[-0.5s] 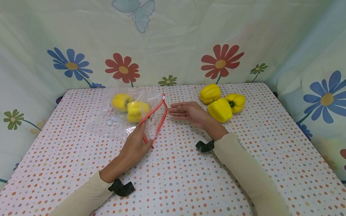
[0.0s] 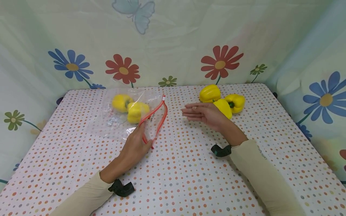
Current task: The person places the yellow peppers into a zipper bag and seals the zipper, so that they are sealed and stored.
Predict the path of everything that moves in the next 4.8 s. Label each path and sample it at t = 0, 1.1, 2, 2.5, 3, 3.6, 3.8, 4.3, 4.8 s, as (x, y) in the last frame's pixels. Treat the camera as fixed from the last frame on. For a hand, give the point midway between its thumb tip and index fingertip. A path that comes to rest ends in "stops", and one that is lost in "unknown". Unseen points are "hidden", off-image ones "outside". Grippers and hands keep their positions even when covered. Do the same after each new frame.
yellow bell pepper: (223, 108) (223, 108) (223, 108) (216, 110) (214, 110) (202, 112) (195, 113) (179, 115) (166, 115)
right hand: (197, 106) (242, 105) (237, 110) (232, 108) (231, 107) (218, 108) (211, 109) (195, 110) (182, 111)

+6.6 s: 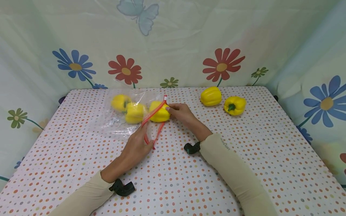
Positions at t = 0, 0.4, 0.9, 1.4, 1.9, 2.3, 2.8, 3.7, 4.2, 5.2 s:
yellow bell pepper: (159, 112) (157, 111) (156, 111) (154, 111) (152, 112) (150, 114) (148, 114) (144, 116) stops
yellow bell pepper: (136, 113) (133, 113) (132, 113) (131, 114) (129, 115) (127, 117) (125, 118) (121, 120) stops
right hand: (175, 106) (172, 106) (171, 106) (173, 106) (172, 108) (170, 109) (169, 111) (166, 113) (168, 112) (198, 95)

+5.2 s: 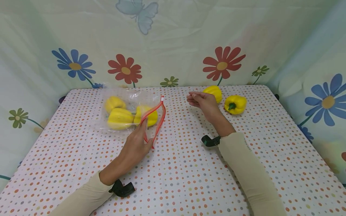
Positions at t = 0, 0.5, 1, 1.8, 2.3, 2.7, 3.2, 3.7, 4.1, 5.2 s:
yellow bell pepper: (214, 93) (214, 93) (210, 96) (206, 98) (202, 100) (198, 103) (189, 105) (175, 113) (168, 115) (162, 117)
right hand: (199, 94) (225, 82) (226, 85) (220, 91) (217, 93) (213, 96) (204, 101) (189, 107) (182, 109) (177, 112)

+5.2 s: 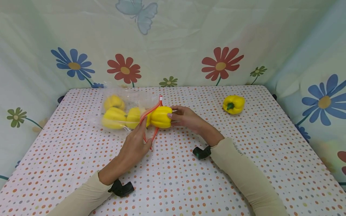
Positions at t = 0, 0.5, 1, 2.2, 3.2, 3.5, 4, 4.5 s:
yellow bell pepper: (161, 117) (159, 116) (161, 111) (157, 116) (158, 110) (156, 115) (156, 116) (156, 109)
right hand: (176, 112) (174, 111) (175, 107) (171, 111) (171, 108) (170, 111) (169, 112) (170, 107)

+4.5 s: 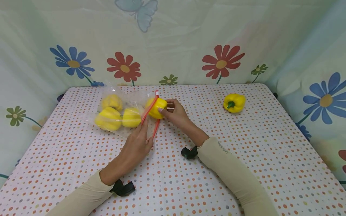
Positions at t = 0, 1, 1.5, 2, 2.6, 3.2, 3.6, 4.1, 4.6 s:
clear zipper bag with red seal: (124, 112) (122, 112) (121, 114) (120, 115) (118, 117) stops
yellow bell pepper: (156, 108) (150, 106) (146, 106) (143, 106) (140, 107) (137, 106) stops
right hand: (170, 105) (166, 103) (164, 107) (163, 106) (159, 109) (157, 109) (158, 108) (157, 107) (167, 104)

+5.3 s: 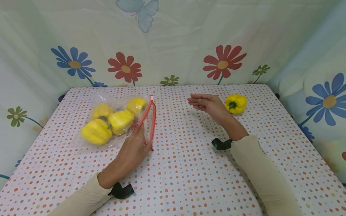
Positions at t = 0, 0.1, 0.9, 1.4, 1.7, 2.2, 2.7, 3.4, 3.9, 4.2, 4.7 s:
yellow bell pepper: (236, 104) (236, 104) (236, 104) (235, 104) (235, 104) (235, 105) (233, 106) (212, 107) (189, 113) (176, 114) (159, 118)
right hand: (202, 97) (207, 96) (253, 90) (252, 95) (251, 96) (249, 100) (247, 103) (225, 104) (202, 109) (189, 110) (173, 113)

